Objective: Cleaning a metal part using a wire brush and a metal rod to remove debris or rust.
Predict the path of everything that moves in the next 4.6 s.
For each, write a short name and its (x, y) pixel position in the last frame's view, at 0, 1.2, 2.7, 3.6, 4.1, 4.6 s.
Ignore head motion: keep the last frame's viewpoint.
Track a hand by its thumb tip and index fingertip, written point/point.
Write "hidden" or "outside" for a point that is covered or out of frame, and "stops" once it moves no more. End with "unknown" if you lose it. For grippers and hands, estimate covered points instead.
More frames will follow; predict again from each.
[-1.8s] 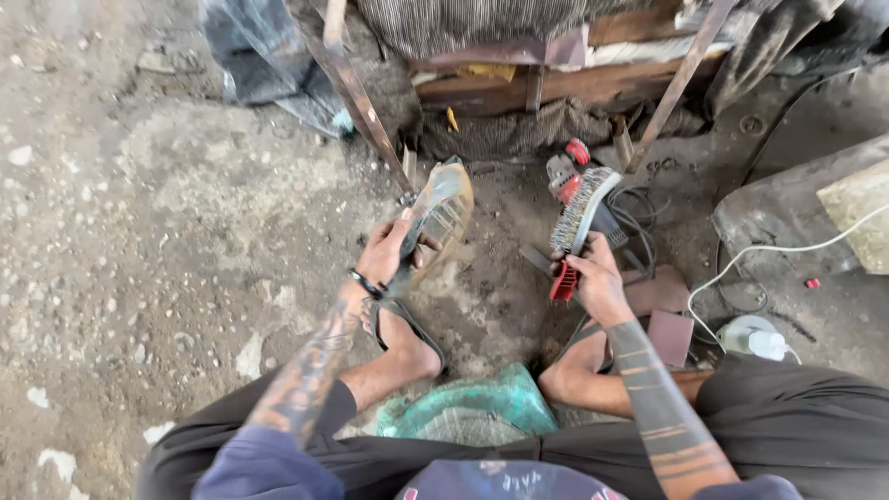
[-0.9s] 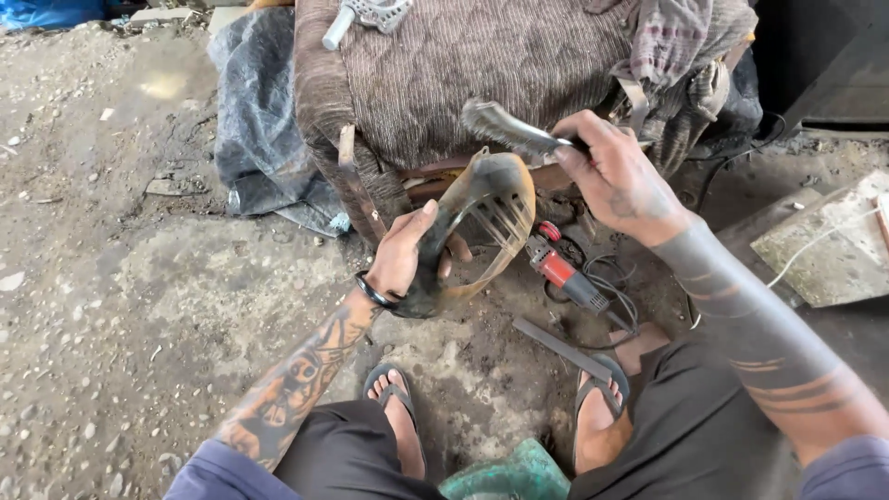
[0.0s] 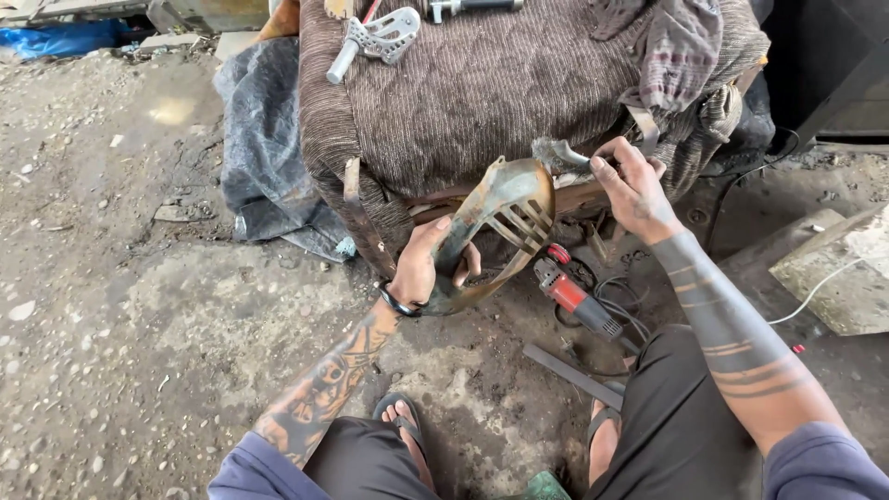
rusty round slotted metal cover: (492, 233) (499, 233) (508, 252) (506, 246) (503, 247) (529, 238)
wire brush with red handle: (583, 162) (548, 200) (566, 224) (574, 207) (571, 212) (627, 160)
left hand: (448, 223)/(483, 208) (457, 240)/(486, 231) (475, 257)/(499, 252) (477, 255)/(500, 256) (472, 251)/(498, 253) (478, 262)/(506, 244)
right hand: (593, 161)/(594, 160) (553, 206)/(566, 197) (573, 225)/(587, 216) (581, 206)/(598, 206) (574, 211)/(592, 205) (633, 182)/(634, 163)

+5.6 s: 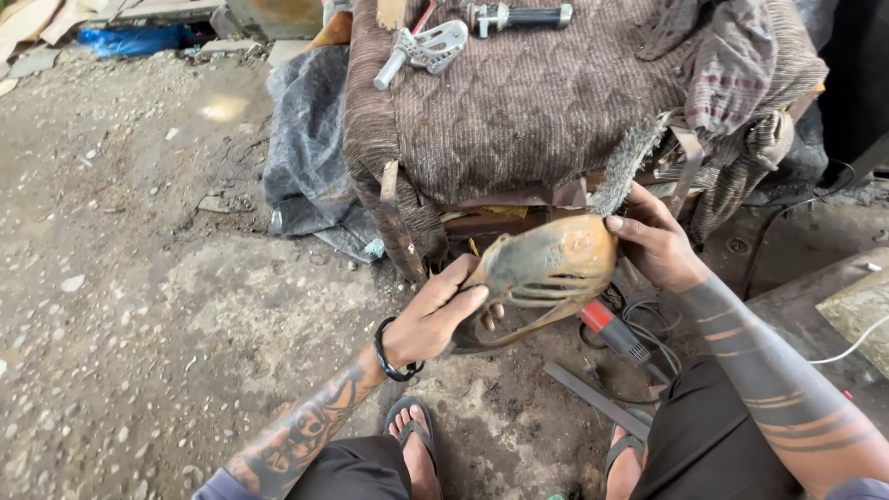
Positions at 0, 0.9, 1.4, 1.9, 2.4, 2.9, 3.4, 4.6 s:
rusty round slotted metal cover: (539, 278) (556, 274) stops
wire brush with red handle: (621, 181) (651, 192) (655, 197) (651, 193) (630, 196) (635, 188) (637, 192) (626, 181)
left hand: (484, 289)/(510, 282) (506, 280)/(511, 298) (504, 274)/(512, 294) (499, 272)/(517, 282) (494, 268)/(508, 270) (494, 270)/(511, 279) (498, 272)/(512, 278) (504, 281)/(521, 273)
right hand: (610, 223)/(598, 183) (624, 233)/(618, 211) (623, 234)/(623, 210) (620, 232)/(626, 213) (599, 231)/(607, 219) (607, 229)/(611, 207) (607, 231)/(613, 213) (600, 218)/(604, 205)

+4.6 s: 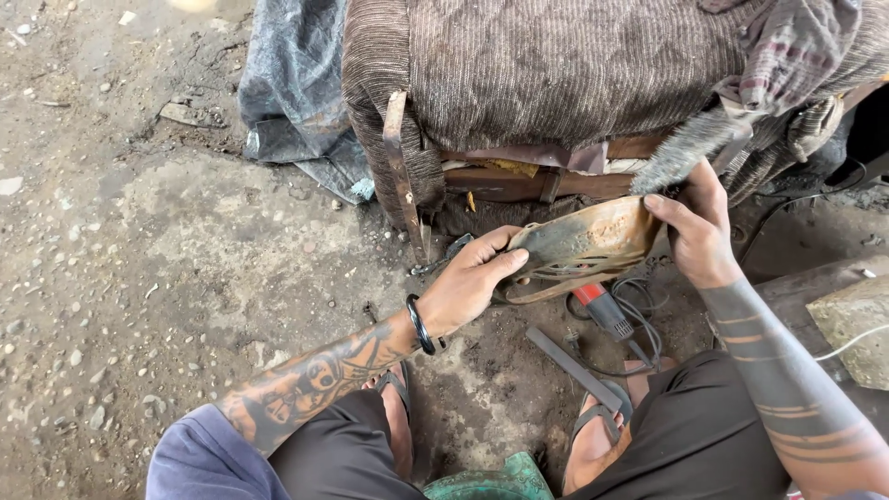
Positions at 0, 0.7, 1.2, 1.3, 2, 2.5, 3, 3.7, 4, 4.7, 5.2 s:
rusty round slotted metal cover: (576, 250) (520, 251) (510, 267) (512, 261) (508, 261) (507, 261) (508, 258) (515, 242) (528, 246) (519, 253) (522, 250)
wire brush with red handle: (685, 157) (586, 201) (555, 223) (555, 218) (547, 235) (543, 240) (539, 238) (595, 181) (659, 164) (586, 214) (595, 191)
left hand: (523, 253)/(542, 246) (518, 239)/(523, 218) (516, 238)/(519, 215) (512, 235)/(512, 214) (504, 229)/(510, 213) (496, 232)/(502, 215) (490, 229)/(494, 213) (495, 233)/(508, 218) (469, 208)/(492, 205) (493, 214)/(506, 222) (491, 226)/(498, 235)
right hand: (645, 196)/(650, 181) (591, 234)/(584, 214) (571, 255)/(560, 232) (572, 246)/(563, 224) (561, 266)/(556, 250) (558, 272)/(555, 257) (549, 272)/(550, 254) (605, 212)/(609, 201) (658, 182)/(652, 181) (594, 235)/(580, 233) (601, 214)/(596, 212)

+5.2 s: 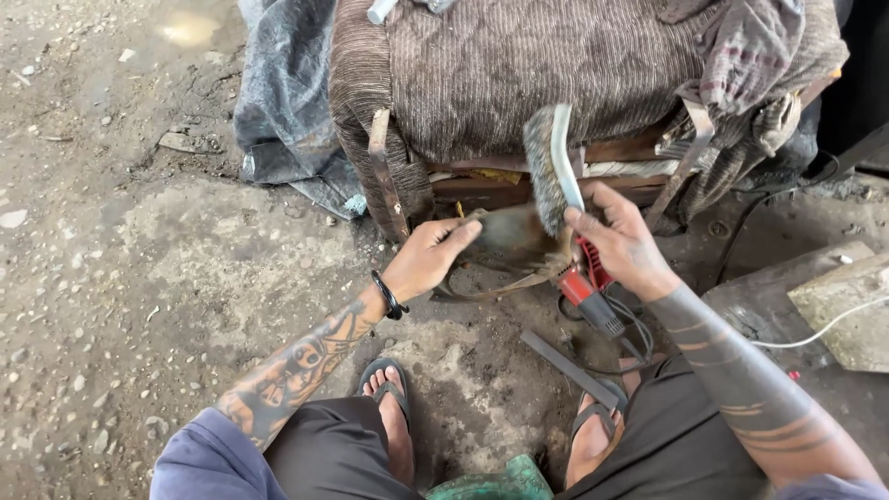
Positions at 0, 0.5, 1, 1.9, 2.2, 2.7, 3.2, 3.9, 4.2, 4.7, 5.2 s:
rusty round slotted metal cover: (503, 250) (427, 307) (455, 321) (477, 323) stops
wire brush with red handle: (564, 189) (639, 211) (699, 306) (476, 369) (459, 326) (464, 326) (462, 320) (476, 353) (457, 317) stops
left hand: (469, 227)/(479, 236) (377, 271)/(400, 291) (405, 352)/(419, 347) (468, 380)/(438, 331) (469, 384)/(439, 333) (469, 385)/(441, 331) (471, 382)/(440, 332) (472, 383)/(441, 332) (470, 383)/(440, 332) (457, 377)/(439, 330) (462, 380)/(439, 331)
right hand: (571, 210)/(566, 209) (645, 235)/(637, 224) (703, 327)/(698, 315) (483, 414)/(488, 383) (460, 356)/(466, 332) (459, 350)/(468, 335) (452, 351)/(468, 328) (482, 390)/(485, 366) (462, 338)/(467, 323) (458, 350)/(463, 330) (464, 349)/(469, 323)

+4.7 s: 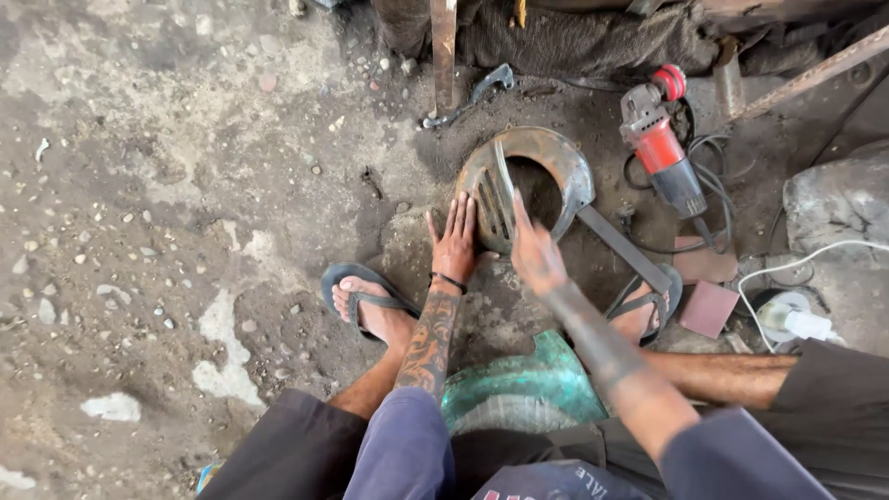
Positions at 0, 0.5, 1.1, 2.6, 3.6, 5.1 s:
wire brush with red handle: (511, 192) (511, 191) (504, 166) (503, 163) (513, 213) (512, 229)
right hand: (507, 235)/(513, 206) (510, 229)/(518, 194) (509, 205)/(510, 164) (496, 203)/(508, 180) (520, 254)/(519, 221) (524, 272)/(520, 239)

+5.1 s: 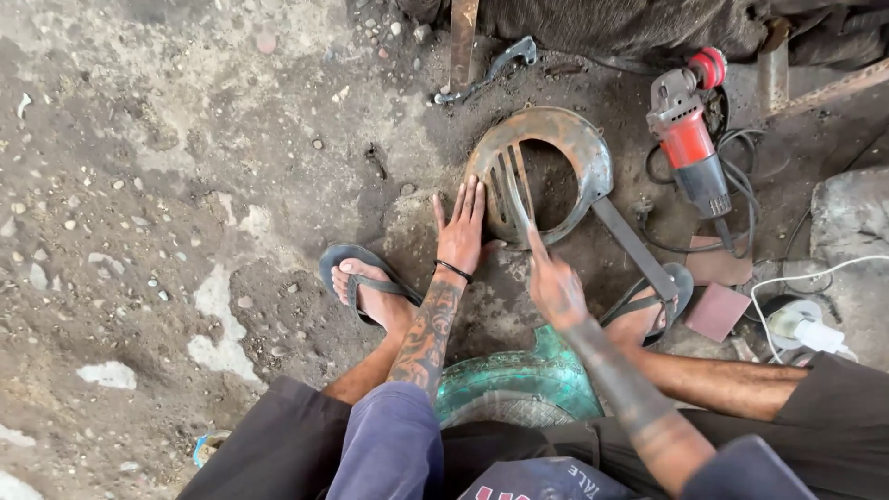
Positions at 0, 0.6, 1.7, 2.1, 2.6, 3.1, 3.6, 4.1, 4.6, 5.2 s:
wire brush with red handle: (524, 219) (517, 172) (519, 154) (529, 199) (530, 198) (525, 210) (616, 226) (593, 224) stops
right hand: (532, 265)/(531, 230) (522, 212)/(524, 176) (519, 195)/(524, 160) (530, 238)/(535, 206) (533, 234)/(542, 198) (530, 248)/(532, 217) (605, 264)/(625, 232) (494, 180)/(510, 171) (492, 175)/(509, 180) (494, 176)/(514, 179)

